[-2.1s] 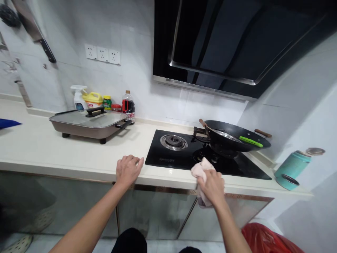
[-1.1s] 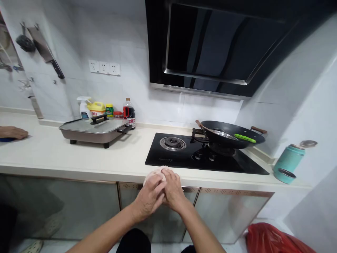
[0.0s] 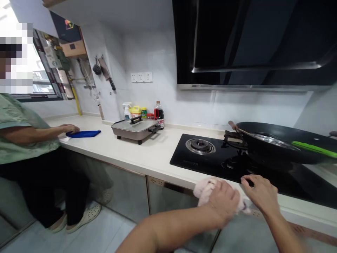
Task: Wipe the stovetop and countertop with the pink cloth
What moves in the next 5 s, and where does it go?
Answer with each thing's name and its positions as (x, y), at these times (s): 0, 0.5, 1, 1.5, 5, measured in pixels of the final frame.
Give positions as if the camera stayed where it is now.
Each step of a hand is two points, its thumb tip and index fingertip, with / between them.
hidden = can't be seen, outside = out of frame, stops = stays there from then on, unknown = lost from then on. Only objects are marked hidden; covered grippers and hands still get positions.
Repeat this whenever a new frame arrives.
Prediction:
pink cloth: (217, 195) (194, 188) (127, 167) (121, 165) (227, 150)
left hand: (233, 204)/(232, 190) (201, 196)/(201, 180) (125, 174)/(132, 159) (123, 173)/(127, 159) (234, 157)/(237, 151)

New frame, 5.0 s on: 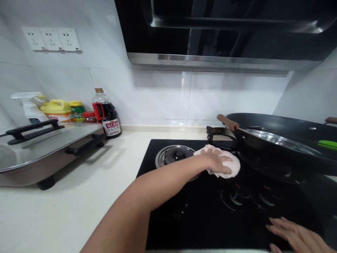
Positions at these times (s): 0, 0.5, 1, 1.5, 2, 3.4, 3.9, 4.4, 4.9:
pink cloth: (219, 162) (185, 153) (158, 145) (157, 189) (156, 249) (206, 153) (182, 142) (174, 160) (156, 199)

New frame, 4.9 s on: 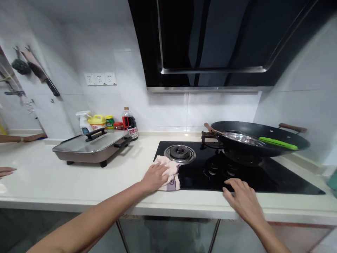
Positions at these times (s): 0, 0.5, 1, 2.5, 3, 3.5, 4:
pink cloth: (166, 172) (190, 167) (198, 145) (228, 207) (215, 206) (124, 205) (53, 203)
left hand: (167, 175)/(169, 167) (195, 166)/(195, 164) (206, 144)/(203, 140) (247, 232)/(244, 204) (221, 213)/(224, 203) (125, 221)/(130, 200) (51, 216)/(62, 197)
right hand: (226, 188)/(225, 184) (225, 187)/(224, 183) (226, 186)/(225, 181) (237, 178)/(228, 178) (232, 182)/(227, 184) (235, 207)/(232, 192) unknown

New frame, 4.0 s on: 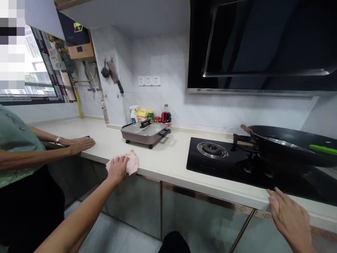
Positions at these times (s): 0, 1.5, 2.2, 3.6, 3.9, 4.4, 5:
pink cloth: (124, 163) (209, 184) (235, 190) (276, 198) outside outside (288, 194)
left hand: (124, 171)/(128, 161) (182, 165)/(182, 159) (176, 159)/(174, 162) (176, 160)/(174, 163) (176, 161)/(174, 163) stops

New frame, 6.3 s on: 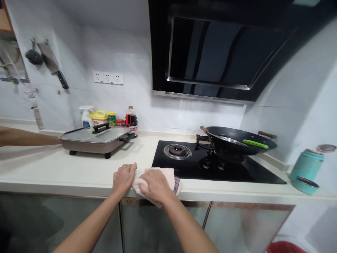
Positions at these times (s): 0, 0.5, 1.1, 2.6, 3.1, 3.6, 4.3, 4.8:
pink cloth: (158, 183) (209, 194) (245, 198) (252, 201) (283, 231) (248, 217) (194, 214) (206, 217)
left hand: (134, 165)/(136, 170) (135, 168)/(134, 173) (139, 169)/(138, 173) (137, 171)/(137, 175) (139, 170)/(137, 174) (145, 170)/(139, 172) (142, 171)/(139, 175) (143, 173)/(141, 178)
right hand: (141, 187)/(140, 182) (199, 186)/(198, 179) (241, 187)/(244, 183) (253, 203)/(247, 185) (276, 216)/(294, 217) (235, 208)/(253, 200) (194, 218)/(184, 208) (201, 216)/(204, 202)

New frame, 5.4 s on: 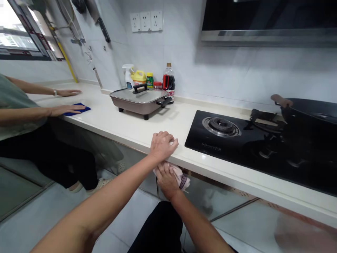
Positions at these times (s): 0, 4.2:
pink cloth: (176, 177) (212, 191)
right hand: (160, 177)/(155, 166) (220, 183)/(212, 182)

